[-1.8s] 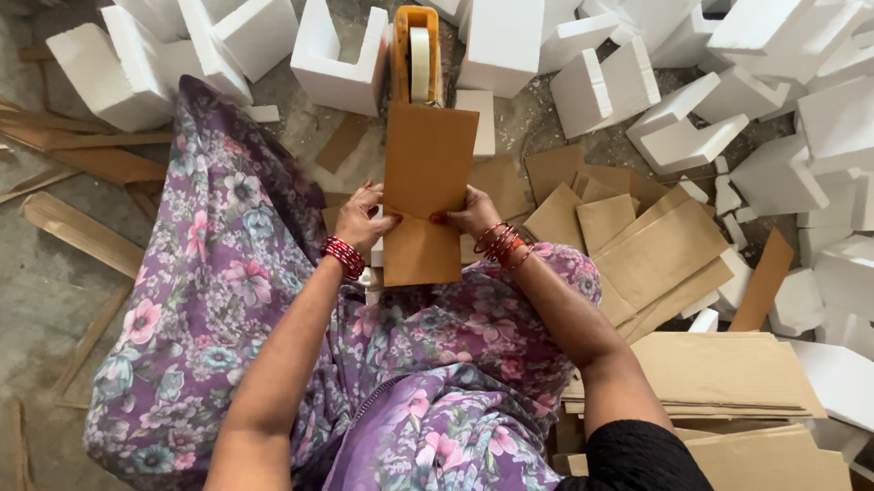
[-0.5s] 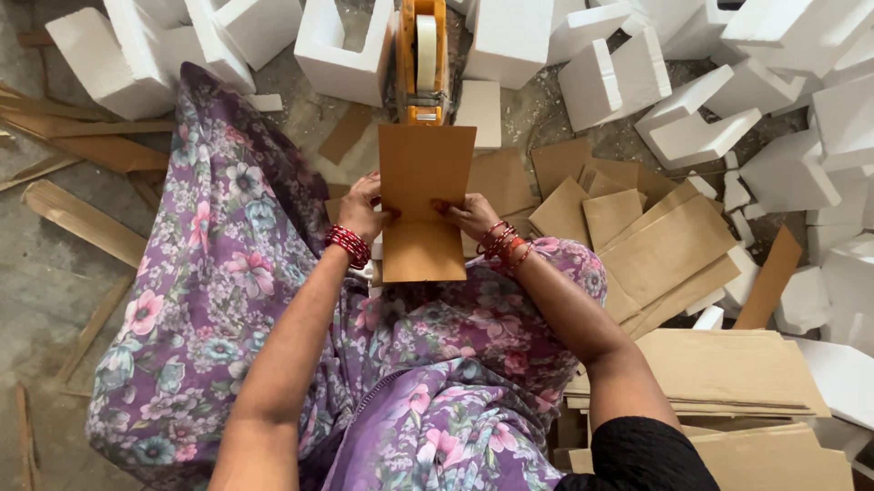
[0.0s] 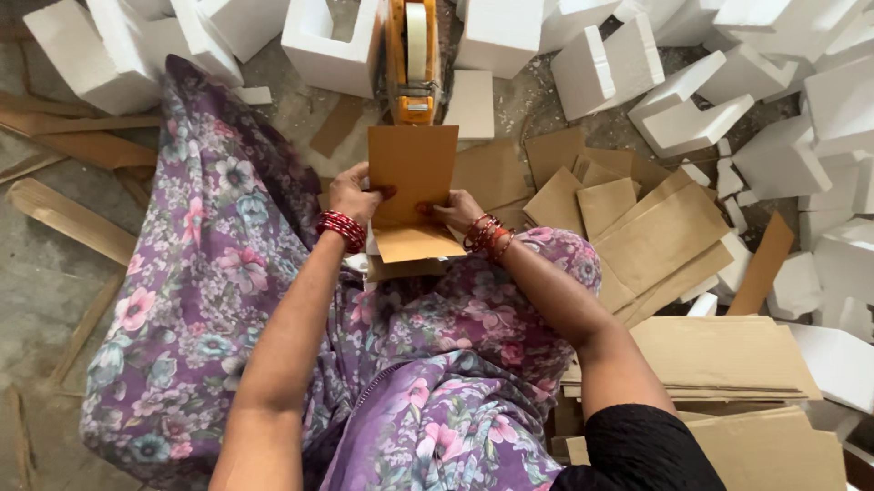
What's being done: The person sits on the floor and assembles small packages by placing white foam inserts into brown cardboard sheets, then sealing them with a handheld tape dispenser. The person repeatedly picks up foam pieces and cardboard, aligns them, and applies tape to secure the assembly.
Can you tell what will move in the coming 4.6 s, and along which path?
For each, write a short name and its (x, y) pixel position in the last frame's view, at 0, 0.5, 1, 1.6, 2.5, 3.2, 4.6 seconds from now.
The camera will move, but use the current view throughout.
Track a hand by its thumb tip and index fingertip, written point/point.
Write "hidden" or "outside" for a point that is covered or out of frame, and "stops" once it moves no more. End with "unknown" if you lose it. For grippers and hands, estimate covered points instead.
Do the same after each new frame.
orange-brown cardboard sheet: (412, 202) (416, 203) (410, 200) (410, 218) (412, 217) (419, 218) (419, 213)
U-shaped white foam insert: (374, 245) (379, 249) (409, 248) (415, 220) (413, 213) (427, 214) (426, 212)
left hand: (392, 191)/(387, 169) (395, 197)/(391, 177) (385, 192)/(384, 166) (401, 181)/(400, 180) (407, 190)/(416, 168) (420, 192)/(425, 166) (389, 192)/(412, 169)
right hand: (425, 207)/(423, 208) (435, 196)/(429, 197) (426, 200)/(423, 201) (419, 206)/(426, 203) (426, 208)/(441, 218) (427, 207)/(416, 205) (405, 247)/(401, 236)

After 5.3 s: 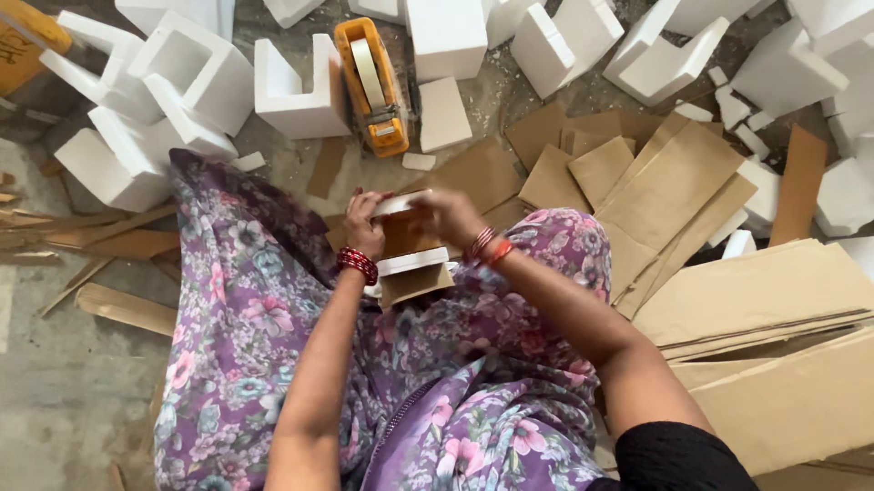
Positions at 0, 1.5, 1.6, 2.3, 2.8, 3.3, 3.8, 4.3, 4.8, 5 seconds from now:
left hand: (376, 217)/(390, 193) (392, 207)/(402, 187) (393, 211)/(402, 189) (388, 212)/(401, 189) (392, 218)/(407, 192) (381, 211)/(391, 184) (388, 210)/(396, 186) (390, 214)/(402, 192) stops
right hand: (414, 225)/(406, 200) (412, 209)/(414, 172) (412, 208)/(420, 166) (414, 196)/(411, 184) (418, 214)/(427, 193) (413, 135)/(414, 125) (405, 140)/(410, 146) (434, 230)/(436, 230) (429, 207)/(444, 194) (433, 187)/(433, 178)

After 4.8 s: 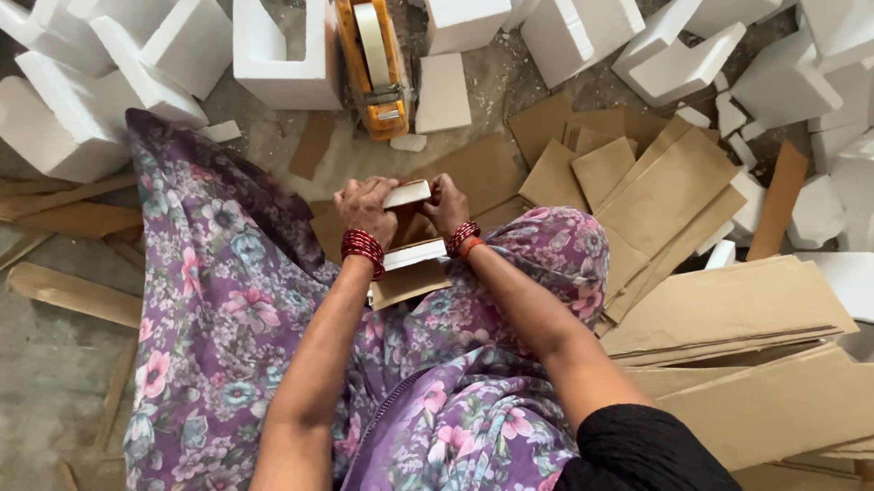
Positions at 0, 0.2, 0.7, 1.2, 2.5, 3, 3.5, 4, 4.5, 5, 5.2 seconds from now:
U-shaped white foam insert: (412, 225) (411, 224) (409, 218) (412, 225) (416, 218) (418, 214) (422, 213) stops
tan cardboard sheet: (410, 282) (411, 279) (413, 269) (413, 277) (424, 276) (428, 277) stops
left hand: (382, 209)/(396, 186) (380, 211)/(394, 184) (381, 208)/(394, 178) (385, 203)/(391, 181) (378, 205)/(379, 179) (402, 192)/(395, 166) (389, 197)/(397, 168) (406, 209)/(406, 177) (401, 205)/(392, 181) (406, 202)/(397, 177) (404, 202)/(390, 182)
right hand: (417, 201)/(433, 189) (421, 180)/(422, 171) (388, 117)/(388, 127) (398, 187)/(401, 184) (409, 117)/(409, 110) (404, 165)/(404, 171) (407, 215)/(411, 220) (410, 216)/(416, 190) (404, 177)/(410, 169) (388, 131)/(389, 139) (382, 162)/(395, 161)

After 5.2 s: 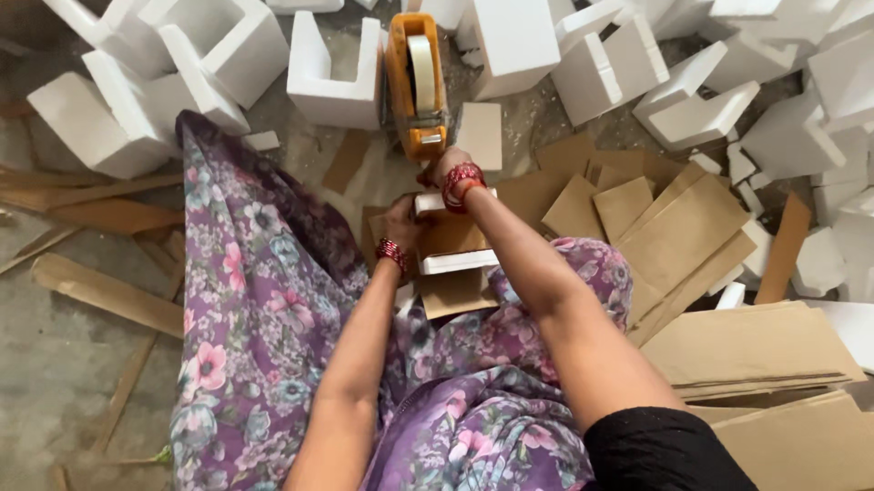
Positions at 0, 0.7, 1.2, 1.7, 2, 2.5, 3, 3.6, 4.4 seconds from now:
orange-brown cardboard sheet: (451, 236) (452, 242) (452, 213) (437, 229) (430, 233) (438, 228) stops
U-shaped white foam insert: (455, 233) (456, 240) (452, 215) (443, 220) (433, 229) stops
tan cardboard sheet: (456, 293) (460, 293) (423, 270) (409, 201) (425, 189) (434, 187) stops
left hand: (434, 218)/(423, 198) (435, 224)/(425, 201) (405, 225)/(390, 224) (411, 229)/(409, 185) (400, 213)/(416, 181) (408, 202)/(429, 183) (408, 203)/(426, 184) (404, 206)/(425, 184) (406, 213)/(431, 188)
right hand: (418, 177)/(430, 177) (431, 187)/(436, 171) (469, 208)/(480, 190) (485, 206)/(495, 208) (442, 212)/(434, 170) (445, 191)/(440, 174) (429, 111)/(433, 117) (459, 219)/(460, 219) (449, 200)/(461, 196)

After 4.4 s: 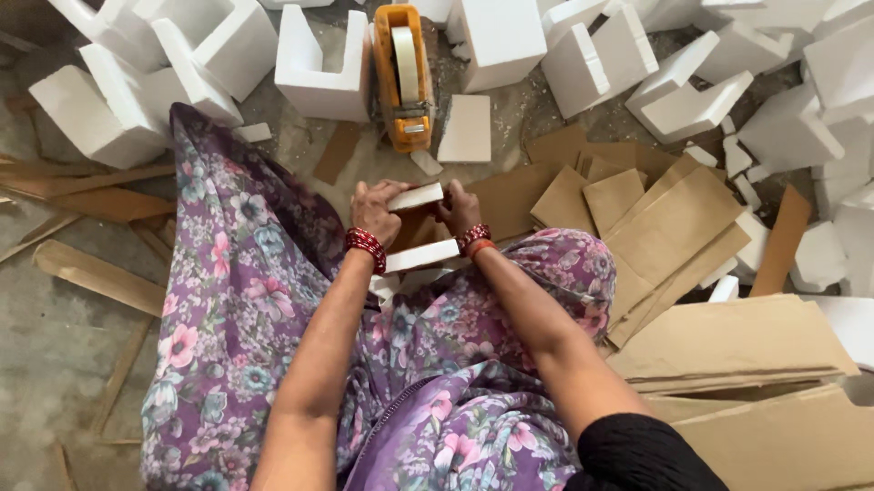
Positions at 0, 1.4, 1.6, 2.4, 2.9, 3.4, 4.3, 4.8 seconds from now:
orange-brown cardboard sheet: (419, 228) (421, 229) (416, 234) (436, 222) (435, 222) (430, 227) (441, 225) (446, 222)
U-shaped white foam insert: (419, 226) (420, 229) (416, 234) (439, 223) (442, 220) (446, 228) (453, 223) (451, 221)
tan cardboard sheet: (415, 187) (416, 190) (413, 195) (440, 266) (440, 263) (443, 271) (453, 264) hidden
left hand: (385, 213)/(410, 187) (384, 213)/(405, 192) (381, 216)/(401, 196) (412, 204)/(413, 181) (420, 199)/(423, 174) (414, 205)/(429, 182) (422, 206)/(425, 185) (431, 209)/(425, 189)
right hand: (434, 201)/(446, 197) (436, 190)/(432, 186) (435, 178)/(436, 160) (442, 131)/(444, 128) (441, 188)/(440, 194) (440, 227)/(437, 230) (434, 205)/(438, 206) (422, 134)/(419, 144)

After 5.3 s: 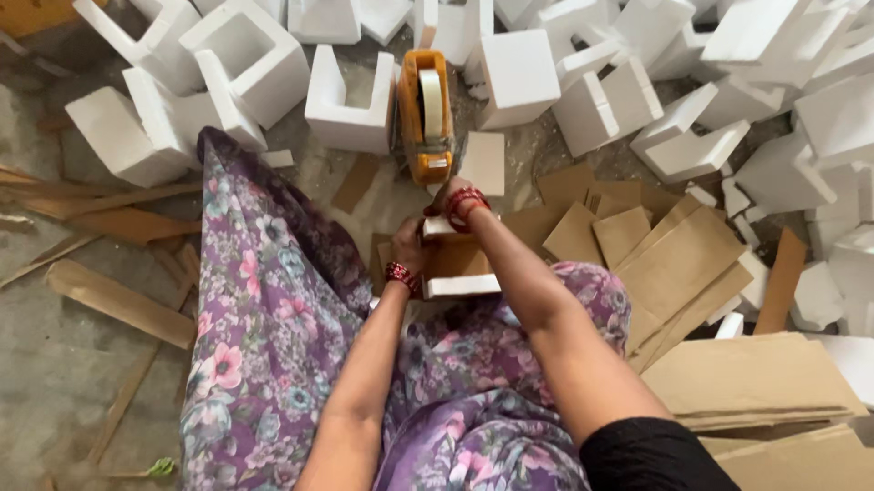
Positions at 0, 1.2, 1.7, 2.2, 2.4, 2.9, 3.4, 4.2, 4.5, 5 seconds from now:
orange-brown cardboard sheet: (455, 256) (464, 245) (444, 255) (444, 260) (443, 262) (452, 241) (445, 268) (447, 274) (451, 283) (453, 294)
U-shaped white foam insert: (459, 256) (463, 248) (444, 242) (445, 243) (447, 246) (454, 237) (445, 246) (448, 264) (446, 274) (444, 284)
tan cardboard sheet: hidden (483, 212) (482, 221) (481, 231) (481, 235) (484, 236) hidden hidden (403, 249) (403, 258)
left hand: (438, 237)/(429, 220) (437, 239)/(434, 230) (427, 225)/(420, 203) (431, 226)/(429, 206) (429, 228)/(427, 208) (428, 228)/(426, 206) (423, 233)/(424, 215) (426, 254)/(419, 232) (427, 278)/(419, 264) (430, 294)/(428, 288)
right hand: (429, 211)/(448, 202) (484, 244)/(493, 212) (436, 137)/(443, 146) (459, 225)/(455, 227) (459, 258)/(460, 242) (436, 237)/(444, 224) (441, 242)/(439, 239) (418, 191)/(428, 193) (412, 237)/(422, 227) (408, 255)/(403, 213)

